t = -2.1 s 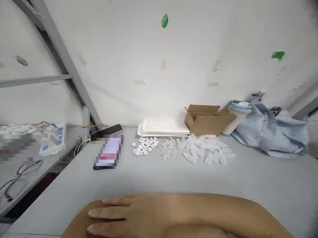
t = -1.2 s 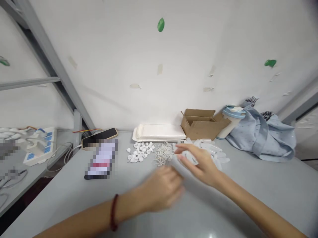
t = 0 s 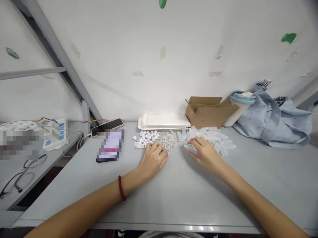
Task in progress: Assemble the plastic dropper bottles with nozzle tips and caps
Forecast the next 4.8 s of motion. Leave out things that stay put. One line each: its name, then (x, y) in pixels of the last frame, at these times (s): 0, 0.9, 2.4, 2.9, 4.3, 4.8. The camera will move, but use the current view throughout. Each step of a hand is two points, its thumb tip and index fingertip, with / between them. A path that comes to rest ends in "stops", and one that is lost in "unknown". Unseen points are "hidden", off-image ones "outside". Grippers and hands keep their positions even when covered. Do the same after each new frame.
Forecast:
translucent plastic dropper bottle: (190, 148) (175, 167) (178, 165) (177, 166) (152, 164) (147, 169)
thin white nozzle tip: hidden (169, 159) (171, 154) (169, 157) (156, 160) (151, 156)
left hand: (166, 154)/(165, 156) (168, 160)/(171, 162) (170, 161)/(172, 164) (174, 165)/(175, 167) (152, 172)/(155, 158) (142, 175)/(150, 168)
right hand: (189, 149)/(187, 144) (176, 174)/(172, 165) (178, 171)/(174, 160) (177, 173)/(174, 164) (178, 163)/(176, 162) (180, 162)/(178, 162)

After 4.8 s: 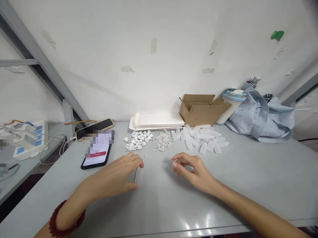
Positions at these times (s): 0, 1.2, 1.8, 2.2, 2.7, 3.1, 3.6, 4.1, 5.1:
translucent plastic dropper bottle: (139, 175) (128, 176) (125, 174) (126, 178) stops
translucent plastic dropper bottle: (189, 143) (189, 143) (189, 143) (189, 144) (190, 144) (189, 143) (184, 145) (172, 160) (174, 167)
thin white nozzle tip: (144, 159) (138, 159) (137, 158) hidden hidden hidden hidden hidden (132, 162)
thin white nozzle tip: hidden hidden hidden hidden hidden (157, 143) (155, 150) (161, 154) (169, 157)
left hand: (134, 181)/(142, 173) (120, 182)/(132, 173) (121, 182)/(132, 172) (149, 157)/(151, 155) (162, 148)/(163, 151) (161, 142)/(161, 144) (156, 151)/(157, 154) (162, 156)/(160, 159) (165, 164)/(172, 161)
right hand: (175, 164)/(172, 164) (173, 167)/(170, 165) (175, 164)/(172, 163) (189, 141)/(184, 139) (187, 146)/(186, 139) (188, 147)/(189, 145) (186, 149)/(184, 146) (174, 165)/(172, 159) (176, 172)/(169, 159)

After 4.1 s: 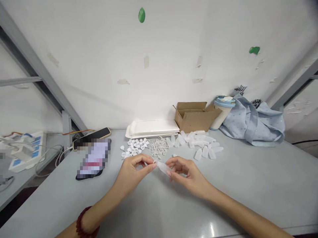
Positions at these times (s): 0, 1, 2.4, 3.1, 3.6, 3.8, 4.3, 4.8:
translucent plastic dropper bottle: (118, 187) (118, 187) (118, 187) (118, 187) (118, 187) (118, 187) (128, 182) (124, 185)
translucent plastic dropper bottle: (163, 168) (166, 174) (163, 178) (164, 170) stops
thin white nozzle tip: hidden (125, 170) (125, 170) (125, 170) (125, 170) (125, 170) (135, 171) (135, 172)
thin white nozzle tip: (156, 162) (162, 164) (159, 165) hidden hidden hidden (152, 164) (152, 164)
left hand: (155, 164)/(153, 167) (157, 172)/(164, 169) (162, 173)/(159, 169) (165, 178)/(162, 165) (163, 176)/(162, 162) (163, 178)/(165, 165) (124, 189)/(137, 172) (116, 192)/(132, 180)
right hand: (167, 173)/(165, 167) (170, 180)/(162, 166) (161, 190)/(163, 172) (165, 175)/(162, 164) (165, 174)/(168, 171) (164, 175)/(167, 170) (169, 169)/(169, 160) (169, 173)/(166, 166)

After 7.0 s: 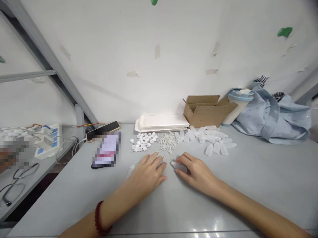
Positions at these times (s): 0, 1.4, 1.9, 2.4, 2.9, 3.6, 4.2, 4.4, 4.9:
translucent plastic dropper bottle: (177, 165) (176, 162) (176, 167) (177, 170) (176, 171) (172, 175) (146, 174) (143, 178) (141, 179)
thin white nozzle tip: (164, 156) (166, 159) (170, 155) (169, 156) (170, 156) (161, 155) (154, 155) (150, 159) (148, 158)
left hand: (164, 176)/(165, 164) (161, 168)/(165, 167) (161, 168)/(171, 161) (162, 168)/(172, 166) (171, 176)/(174, 164) (167, 175)/(176, 166) (140, 179)/(151, 170) (137, 182)/(149, 174) (132, 183)/(148, 175)
right hand: (178, 168)/(175, 163) (179, 168)/(173, 156) (178, 170)/(171, 162) (178, 166)/(170, 163) (178, 166)/(168, 163) (174, 183)/(166, 160) (175, 178)/(169, 164) stops

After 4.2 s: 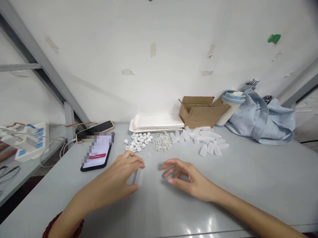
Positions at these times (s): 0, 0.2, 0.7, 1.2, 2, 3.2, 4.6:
translucent plastic dropper bottle: (139, 177) (136, 180) (134, 181) (135, 181) hidden hidden hidden
thin white nozzle tip: (148, 156) (144, 160) (141, 160) (141, 160) hidden hidden hidden
thin white nozzle tip: hidden hidden hidden hidden hidden (162, 168) (156, 159)
left hand: (133, 181)/(144, 172) (129, 185)/(143, 176) (125, 186)/(141, 177) (127, 186)/(142, 177) (153, 172)/(154, 161) (153, 166)/(156, 172) (151, 165)/(152, 174)
right hand: (169, 180)/(163, 166) (168, 180)/(163, 166) (168, 179)/(163, 167) (169, 177)/(163, 166) (167, 167)/(164, 155) (178, 154)/(174, 144) (190, 140)/(185, 141)

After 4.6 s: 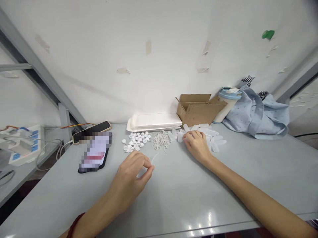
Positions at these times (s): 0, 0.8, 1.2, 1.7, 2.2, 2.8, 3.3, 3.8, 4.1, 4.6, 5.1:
translucent plastic dropper bottle: hidden (162, 179) (164, 172) (166, 171) (167, 169) (167, 168) (166, 171) (146, 173) (141, 179) (141, 181) (141, 173)
thin white nozzle tip: (155, 158) (158, 164) (157, 163) (160, 156) (161, 154) (163, 153) (162, 160) (151, 159) (145, 158) (144, 158) hidden
left hand: (149, 163)/(150, 172) (150, 165)/(154, 170) (152, 166)/(157, 168) (155, 169)/(162, 171) (154, 175)/(165, 173) (159, 173)/(165, 165) (164, 179)/(167, 166) (142, 177)/(150, 166) (131, 185)/(144, 177) (129, 187)/(143, 179) (146, 175)/(149, 167)
right hand: (188, 138)/(183, 139) (166, 185)/(162, 176) (168, 177)/(165, 171) (167, 178)/(161, 160) (169, 176)/(163, 163) (168, 176)/(165, 164) (165, 176)/(163, 165) (170, 168)/(168, 160) (170, 165)/(168, 159) (174, 158)/(171, 152) (177, 154)/(167, 151)

